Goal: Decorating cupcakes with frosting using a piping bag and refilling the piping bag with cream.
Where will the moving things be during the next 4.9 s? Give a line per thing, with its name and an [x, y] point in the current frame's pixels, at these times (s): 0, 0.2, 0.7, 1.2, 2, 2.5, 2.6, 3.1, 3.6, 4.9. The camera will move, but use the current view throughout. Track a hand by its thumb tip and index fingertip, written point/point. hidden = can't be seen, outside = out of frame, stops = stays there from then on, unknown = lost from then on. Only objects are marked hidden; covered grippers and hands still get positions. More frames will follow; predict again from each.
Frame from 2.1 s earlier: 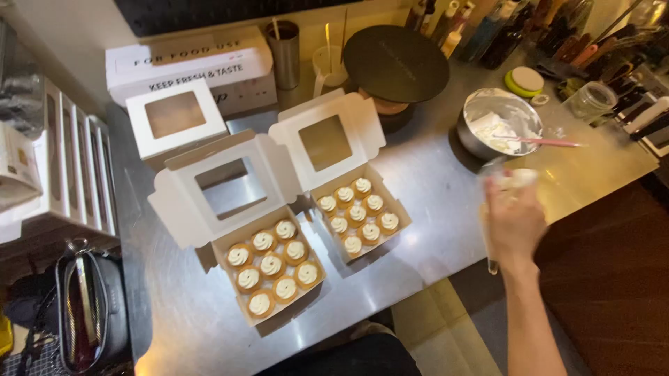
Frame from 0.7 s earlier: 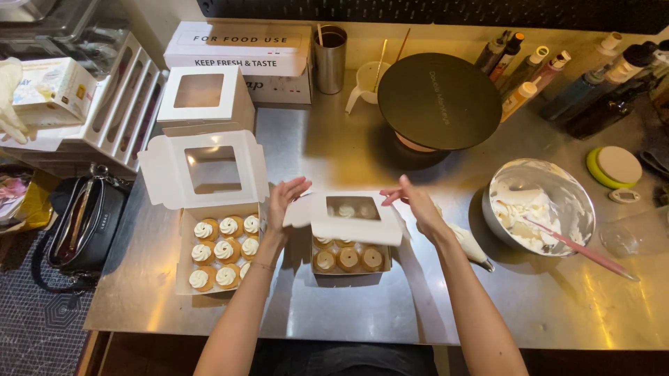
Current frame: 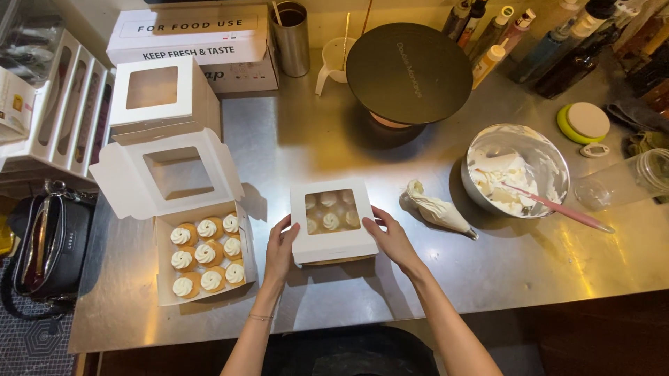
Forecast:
white window box of frosted cupcakes: [332, 222] [337, 223] [343, 219] [339, 221] [330, 212] [332, 207] [333, 207] [338, 205] [337, 204] [321, 206]
left hand: [297, 223]/[291, 216] [298, 223]/[293, 216] [308, 228]/[302, 223] [306, 235]/[297, 227] [309, 250]/[303, 227] [313, 246]/[305, 224] [313, 246]/[306, 225] [345, 241]/[340, 225] [343, 238]/[341, 226] [195, 254]/[200, 250]
right hand: [362, 218]/[369, 209] [366, 219]/[372, 209] [379, 217]/[381, 211] [377, 229]/[379, 226] [370, 244]/[371, 218] [370, 238]/[369, 212] [370, 239]/[370, 214] [377, 234]/[376, 211] [375, 235]/[375, 215] [302, 230]/[295, 217]

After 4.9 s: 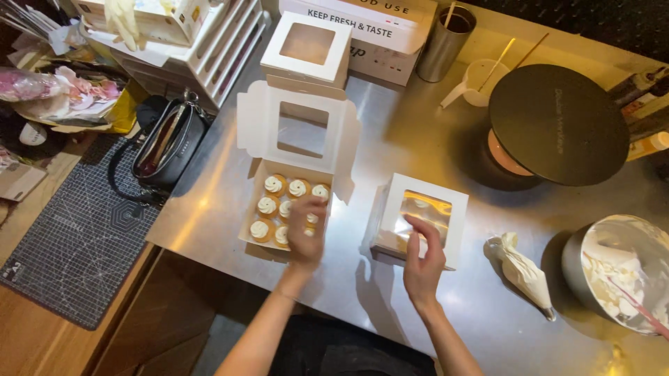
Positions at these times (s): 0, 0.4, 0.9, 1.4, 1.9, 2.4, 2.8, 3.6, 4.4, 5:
white window box of frosted cupcakes: [287, 211] [284, 209] [298, 215] [299, 210] [297, 210] [299, 204] [303, 182] stops
left hand: [321, 210]/[322, 208] [222, 153]/[223, 136] [241, 194]/[245, 183] [248, 184]/[253, 182] [248, 188]/[253, 187] [240, 201]/[248, 197] [248, 179]/[255, 174] [249, 200]/[258, 181] [289, 209]/[291, 197] [285, 216]/[292, 200]
right hand: [412, 229]/[409, 215] [333, 170]/[339, 155] [326, 221]/[324, 196] [310, 199]/[326, 194] [305, 197]/[322, 195] [318, 215]/[323, 217] [309, 200]/[326, 193] [311, 220]/[323, 195] [316, 215]/[328, 193] [357, 242]/[387, 224]

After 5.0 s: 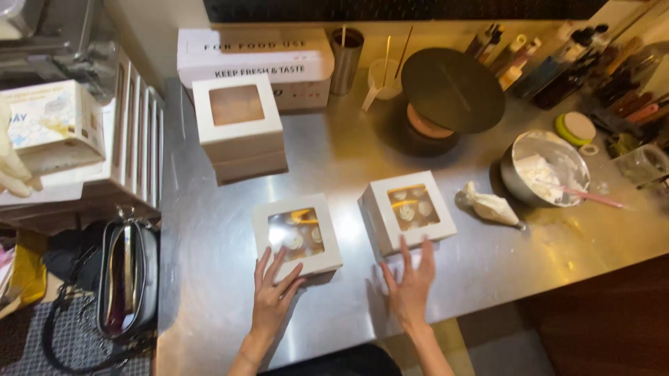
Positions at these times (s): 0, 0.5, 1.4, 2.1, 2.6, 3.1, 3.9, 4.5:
white window box of frosted cupcakes: [410, 212] [405, 148] [386, 113] stops
white window box of frosted cupcakes: [297, 238] [336, 157] [326, 129] stops
white window box of golden cupcakes: [237, 112] [237, 112] [242, 121] [319, 236] [420, 221] [409, 229] stops
white window box of golden cupcakes: [250, 167] [250, 167] [252, 172] [250, 208] [250, 208] [250, 208] [250, 208] [306, 250]
left hand: [304, 281]/[306, 263] [345, 190]/[346, 177] [194, 135]/[209, 142] [296, 288]/[290, 272] [411, 246]/[391, 237] [418, 201]/[384, 176] [239, 230]/[229, 221] [270, 297]/[255, 269]
right hand: [378, 266]/[398, 238] [402, 189]/[423, 161] [269, 130]/[281, 134] [377, 248]/[373, 231] [459, 243]/[457, 234] [479, 198]/[490, 174] [384, 227]/[374, 224] [334, 276]/[345, 257]

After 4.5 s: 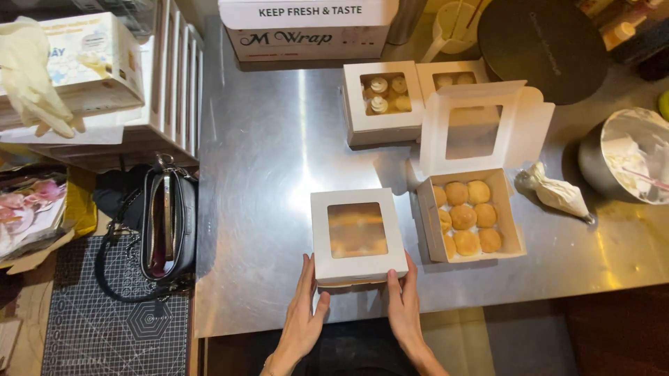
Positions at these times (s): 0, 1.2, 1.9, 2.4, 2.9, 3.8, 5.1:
piping bag of white cream: [558, 194] [558, 194] [542, 172] [524, 173] [494, 182] [561, 253] [507, 227]
white window box of golden cupcakes: [358, 236] [328, 243] [331, 234] stops
left hand: [328, 291]/[311, 256] [293, 204]/[284, 196] outside/[633, 155] outside outside [576, 194]/[558, 198] [474, 209]/[488, 204]
right hand: [390, 274]/[401, 252] [452, 224]/[447, 223] [661, 167]/[663, 155] outside [649, 122]/[601, 147] [533, 216]/[566, 182] [531, 190]/[511, 202]

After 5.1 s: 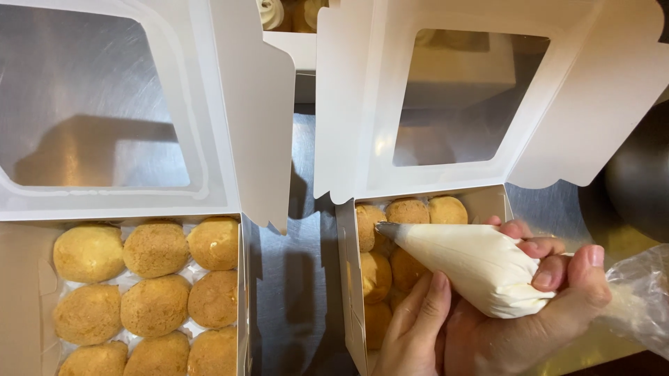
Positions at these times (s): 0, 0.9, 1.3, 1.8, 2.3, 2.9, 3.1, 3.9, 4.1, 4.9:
piping bag of white cream: [476, 263] [468, 264] [462, 272] [474, 269] [477, 254] [521, 256] [516, 250] [508, 268] [512, 274] [531, 251]
left hand: [441, 280]/[465, 256] [432, 280]/[456, 254] [429, 294]/[448, 262] [440, 288]/[460, 263] [434, 273]/[459, 249] [471, 269]/[501, 247] [476, 266]/[500, 243] [467, 289]/[482, 257] [474, 292]/[493, 262] [488, 269]/[511, 250]
right hand: [597, 264]/[542, 290] [593, 265]/[535, 294] [588, 269]/[533, 301] [596, 263]/[547, 298] [603, 234]/[551, 274] [661, 254]/[597, 290] [654, 249]/[592, 286] [645, 263]/[583, 302] [647, 270]/[593, 305] outside/[608, 290]

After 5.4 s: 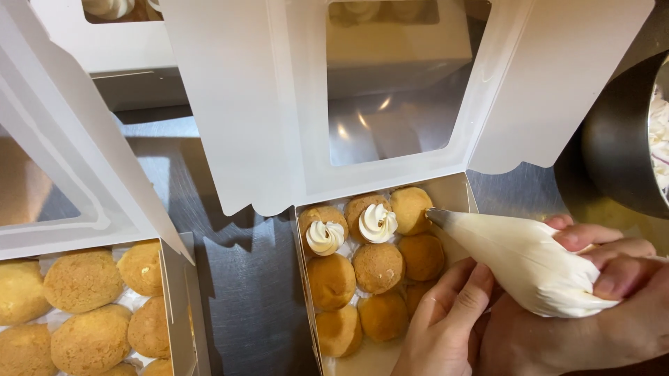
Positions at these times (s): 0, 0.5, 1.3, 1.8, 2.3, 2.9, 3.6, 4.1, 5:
piping bag of white cream: [525, 261] [517, 250] [507, 263] [520, 270] [524, 260] [425, 337] [402, 355] [414, 365] [484, 336]
left hand: [482, 277]/[505, 255] [478, 268]/[498, 248] [474, 284]/[491, 253] [483, 287]/[506, 268] [484, 282]/[504, 255] outside/[417, 313] outside/[398, 319] outside/[415, 337] outside/[460, 311]
right hand: outside/[610, 295] [659, 253]/[609, 282] [666, 256]/[594, 308] [666, 272]/[615, 297] outside/[624, 291] [579, 344]/outside outside [565, 366]/outside [628, 350]/[588, 368]

